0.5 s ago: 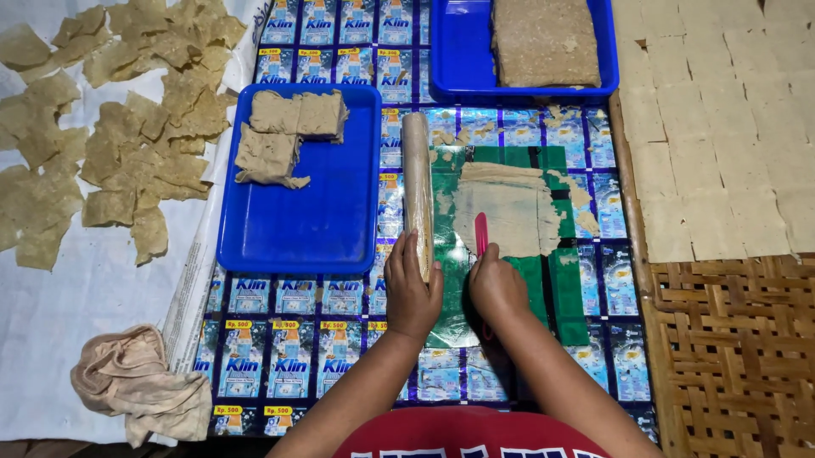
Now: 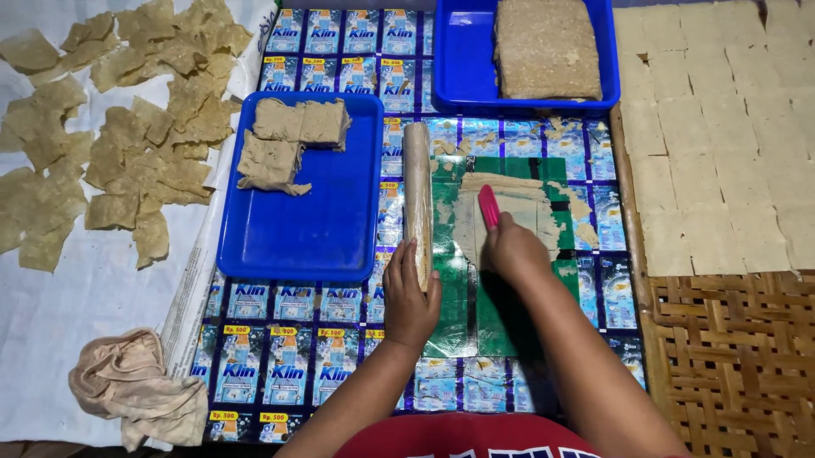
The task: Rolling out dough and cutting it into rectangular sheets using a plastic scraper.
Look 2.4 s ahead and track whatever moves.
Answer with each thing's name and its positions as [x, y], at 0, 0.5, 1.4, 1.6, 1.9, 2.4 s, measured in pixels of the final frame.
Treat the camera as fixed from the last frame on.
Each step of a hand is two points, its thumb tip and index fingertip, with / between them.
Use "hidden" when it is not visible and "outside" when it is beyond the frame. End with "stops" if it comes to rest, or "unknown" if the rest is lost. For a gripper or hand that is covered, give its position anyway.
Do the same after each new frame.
pink plastic scraper: [492, 215] [586, 217] [531, 205] [509, 204] [519, 204] [596, 251]
right hand: [497, 228]/[505, 223] [588, 224]/[597, 219] [535, 209]/[537, 205] [518, 206]/[515, 203] [524, 211]/[526, 203] [609, 255]/[603, 248]

